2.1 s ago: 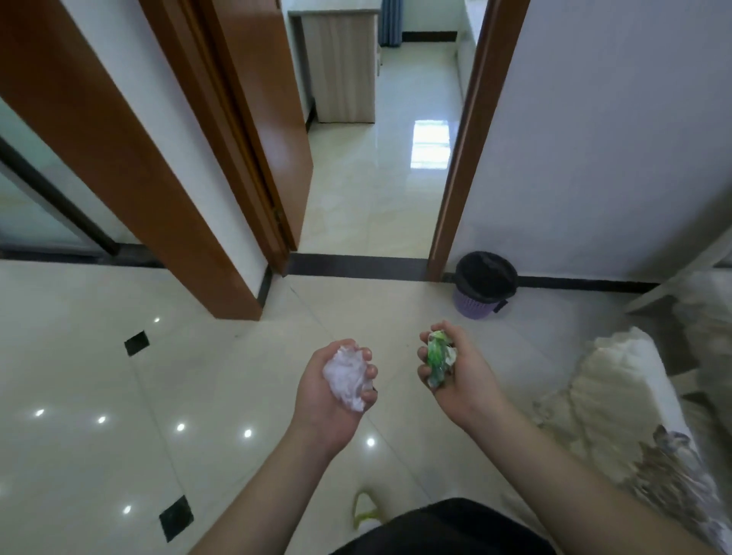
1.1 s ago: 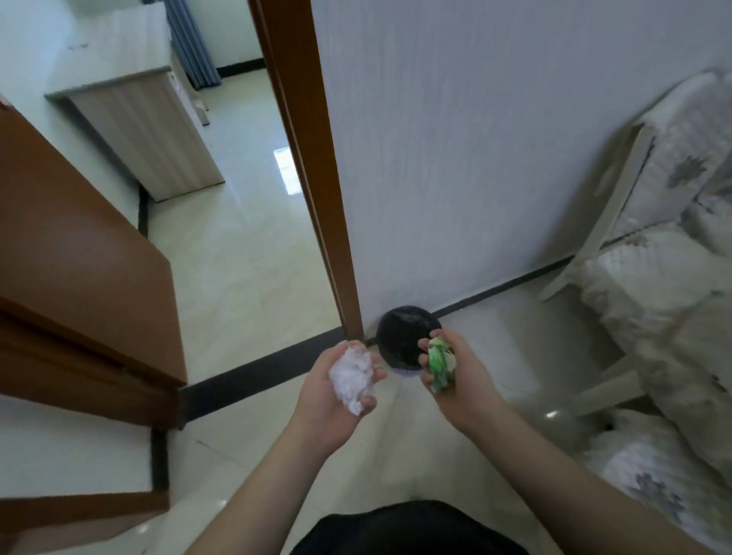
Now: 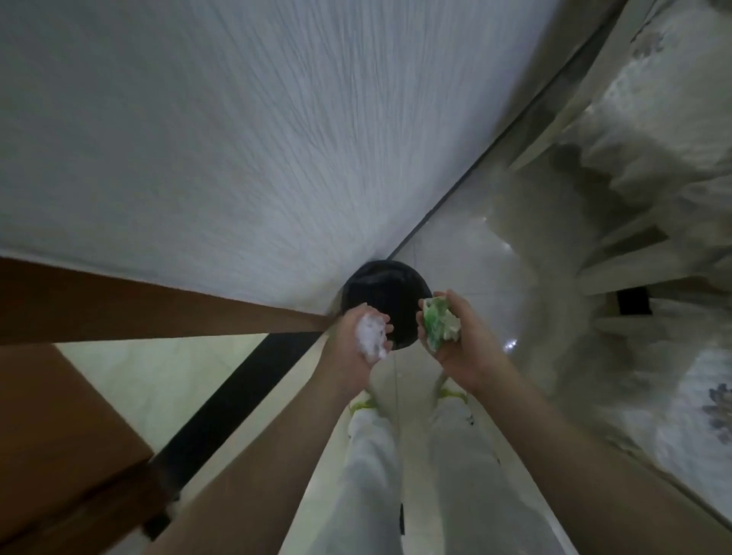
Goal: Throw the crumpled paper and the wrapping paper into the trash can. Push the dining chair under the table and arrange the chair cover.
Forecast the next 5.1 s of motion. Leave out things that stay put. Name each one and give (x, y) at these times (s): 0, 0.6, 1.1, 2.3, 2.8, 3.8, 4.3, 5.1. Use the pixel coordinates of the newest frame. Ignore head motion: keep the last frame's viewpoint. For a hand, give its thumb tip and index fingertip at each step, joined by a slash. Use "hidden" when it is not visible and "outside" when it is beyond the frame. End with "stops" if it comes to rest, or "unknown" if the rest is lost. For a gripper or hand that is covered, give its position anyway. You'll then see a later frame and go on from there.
crumpled white paper: (371, 336) (377, 315) (381, 312) (408, 341) hidden hidden hidden hidden
green wrapping paper: (438, 322) (408, 312) (390, 311) hidden hidden hidden hidden hidden
dining chair with quilted cover: (689, 412) (689, 412) (689, 412) (689, 412) (689, 412) (689, 412) outside outside
left hand: (374, 314)/(386, 318) (374, 299)/(381, 305) (370, 299)/(363, 295) (411, 398)/(396, 364) (415, 396)/(418, 335) outside outside outside
right hand: (439, 294)/(428, 298) (407, 299)/(405, 298) (393, 301)/(401, 298) (463, 379)/(467, 355) (562, 386)/(563, 351) unknown

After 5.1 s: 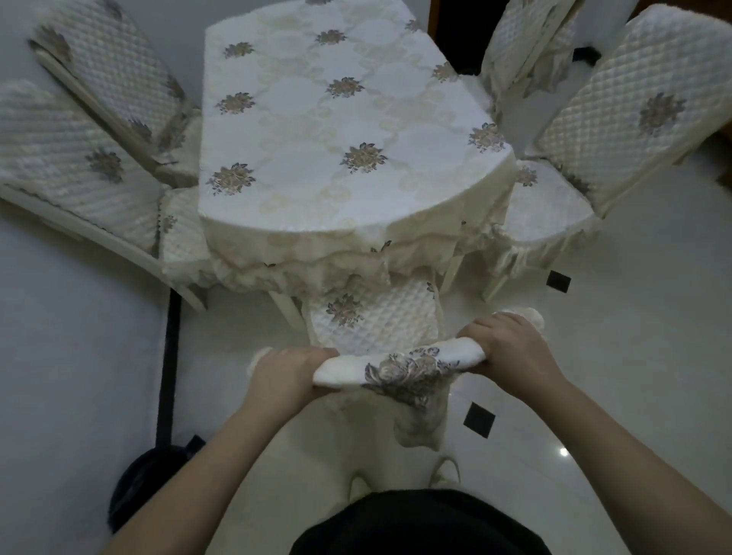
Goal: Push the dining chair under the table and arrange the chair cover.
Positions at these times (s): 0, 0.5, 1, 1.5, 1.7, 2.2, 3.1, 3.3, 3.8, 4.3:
dining chair with quilted cover: (389, 355) (408, 317) (409, 307) (405, 304) (400, 300) (406, 301) (402, 308) (409, 313) (420, 323) (422, 329)
left hand: (345, 386)/(334, 369) (371, 349)/(356, 337) (364, 358)/(357, 329) (346, 343)/(340, 323) (342, 335)/(335, 319) (350, 346)/(344, 327) (346, 333)/(341, 322) (362, 347)/(359, 309) (360, 326)/(356, 319) (364, 336)/(360, 320)
right hand: (459, 374)/(463, 348) (471, 329)/(470, 307) (464, 319)/(469, 297) (456, 317)/(461, 304) (446, 308)/(453, 298) (450, 308)/(455, 295) (444, 319)/(440, 296) (451, 306)/(440, 294) (463, 305)/(447, 294) (458, 315)/(445, 284)

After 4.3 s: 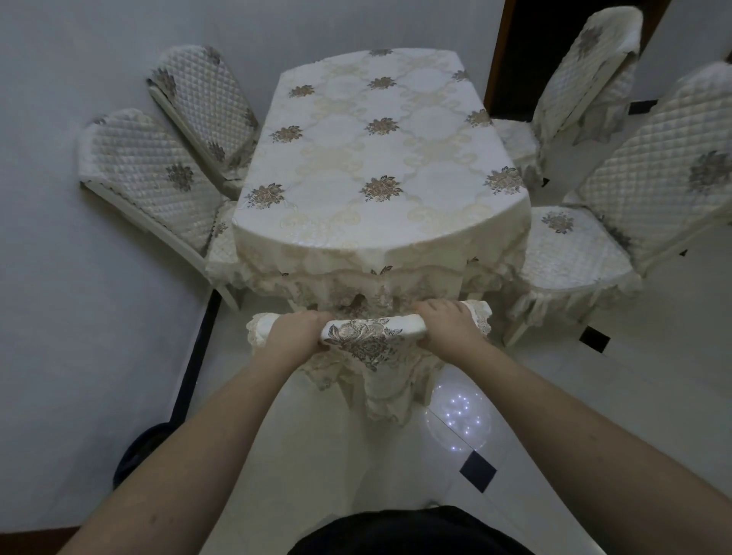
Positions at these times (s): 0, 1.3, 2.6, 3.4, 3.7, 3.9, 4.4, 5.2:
dining chair with quilted cover: (373, 343) (545, 236) stops
left hand: (328, 342)/(328, 328) (704, 499)/(684, 431) outside outside outside outside outside outside
right hand: (417, 339)/(411, 308) outside outside outside outside outside outside outside

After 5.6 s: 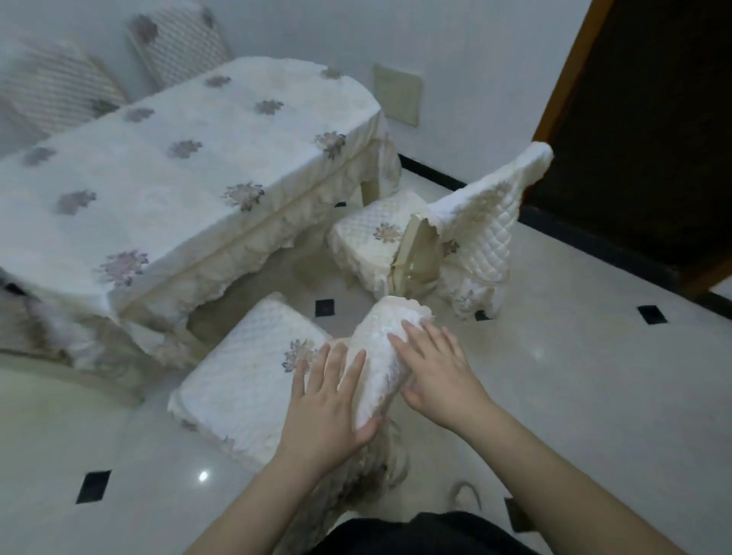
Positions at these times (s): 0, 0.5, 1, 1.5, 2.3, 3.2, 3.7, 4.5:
dining chair with quilted cover: (309, 395) (309, 415) (306, 409) (318, 404) (330, 368) (293, 334) (279, 324) (279, 320)
left hand: (377, 410)/(357, 358) (360, 450)/(304, 415) (288, 529)/(283, 502) (279, 525)/(288, 514) (298, 435)/(299, 424) (240, 357)/(239, 348) (205, 329)/(208, 320) (219, 316)/(216, 310)
right hand: (403, 387)/(393, 334) (374, 380)/(333, 349) (380, 359)/(362, 370) (393, 361)/(374, 368) (401, 314)/(384, 316) (335, 267)/(317, 267) (306, 250)/(288, 253) (301, 248)/(291, 247)

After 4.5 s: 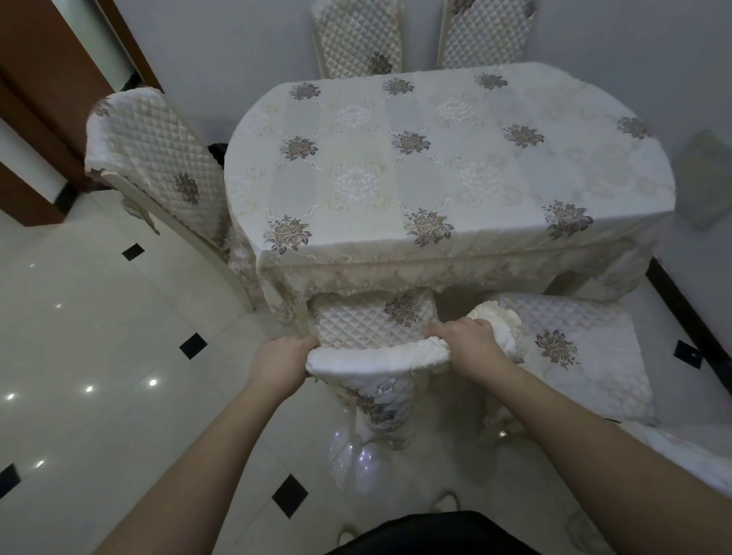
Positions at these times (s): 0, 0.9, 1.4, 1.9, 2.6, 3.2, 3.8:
dining chair with quilted cover: (377, 357) (371, 363) (370, 357) (374, 381) (366, 383) stops
dining chair with quilted cover: (606, 400) (606, 400) (606, 400) (606, 400) (606, 400) (607, 406) (582, 404)
left hand: (312, 362)/(316, 351) (295, 366)/(303, 356) (299, 369)/(301, 353) (330, 435)/(308, 374) (535, 543)/(540, 472) outside (701, 486)/(702, 452)
right hand: (438, 353)/(428, 342) (434, 350)/(417, 337) (437, 358)/(418, 322) (441, 433)/(454, 374) outside outside outside

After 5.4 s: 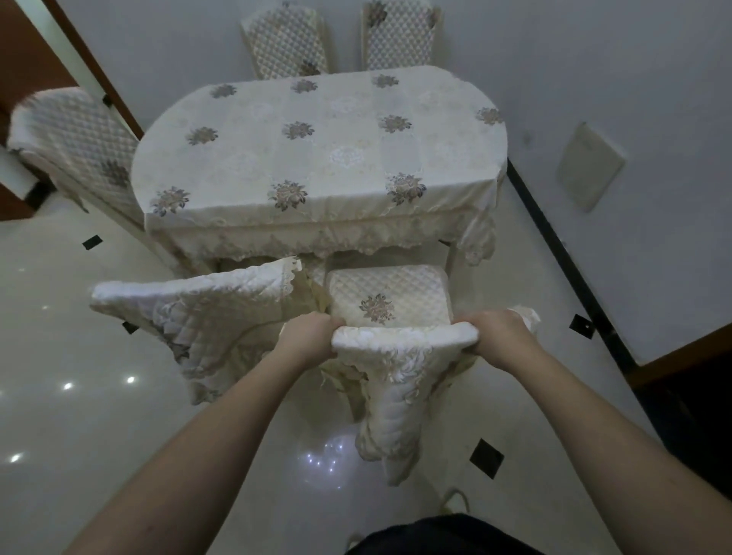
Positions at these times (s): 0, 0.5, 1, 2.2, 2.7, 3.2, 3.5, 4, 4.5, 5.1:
dining chair with quilted cover: (397, 343) (405, 332) (404, 319) (407, 297) (407, 293) (407, 293) (407, 293) (411, 299) stops
left hand: (337, 349)/(340, 333) (363, 324)/(367, 310) (375, 292)/(374, 286) (363, 253)/(364, 248) (362, 255)/(364, 243) (367, 259)/(362, 244) (364, 258)/(360, 246) (366, 258)/(360, 245) (373, 267)/(375, 231) (402, 268)/(391, 235)
right hand: (460, 337)/(453, 332) (479, 313)/(478, 310) (484, 284)/(468, 277) (462, 248)/(455, 243) (461, 252)/(456, 236) (465, 252)/(461, 240) (472, 245)/(465, 237) (466, 247)/(464, 238) (458, 263)/(461, 230) (453, 263)/(458, 226)

